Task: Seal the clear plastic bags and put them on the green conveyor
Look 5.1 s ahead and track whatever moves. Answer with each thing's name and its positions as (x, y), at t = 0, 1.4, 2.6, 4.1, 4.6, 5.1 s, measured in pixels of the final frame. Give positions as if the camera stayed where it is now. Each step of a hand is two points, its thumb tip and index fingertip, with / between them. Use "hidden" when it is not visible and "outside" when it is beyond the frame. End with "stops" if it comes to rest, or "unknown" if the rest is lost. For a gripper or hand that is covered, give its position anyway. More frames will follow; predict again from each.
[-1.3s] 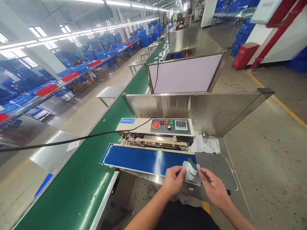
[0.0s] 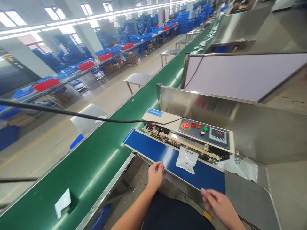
small clear plastic bag: (63, 203) (92, 174) (238, 182) (131, 120) stops
small clear plastic bag: outside outside outside outside (90, 189) (131, 182)
left hand: (163, 162)/(164, 164) (101, 175)/(98, 179) (225, 166)/(217, 172) (118, 185)/(118, 183) (85, 191)/(88, 192) (123, 183)/(118, 187)

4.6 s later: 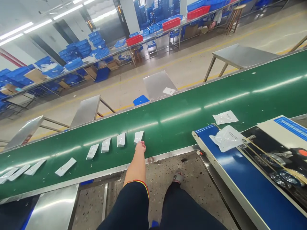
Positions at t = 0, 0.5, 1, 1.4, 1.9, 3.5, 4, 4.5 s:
small clear plastic bag: (139, 137) (226, 195) hidden hidden hidden (232, 118) stops
small clear plastic bag: (121, 140) (121, 140) (121, 140) hidden hidden (156, 135) hidden hidden
left hand: (140, 138)/(141, 140) (185, 168)/(181, 169) outside outside outside (152, 132)/(152, 133) (257, 197)/(248, 199) outside

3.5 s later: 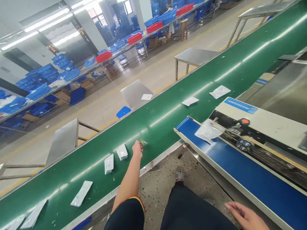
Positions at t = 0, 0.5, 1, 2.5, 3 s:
small clear plastic bag: (142, 144) outside hidden (266, 150) (266, 150)
small clear plastic bag: (122, 152) (122, 152) hidden (142, 138) (175, 149)
left hand: (140, 141)/(140, 143) (229, 169)/(224, 174) outside (140, 141)/(143, 144) (164, 143)/(162, 146)
right hand: (226, 201)/(228, 209) (244, 185)/(231, 179) outside unknown

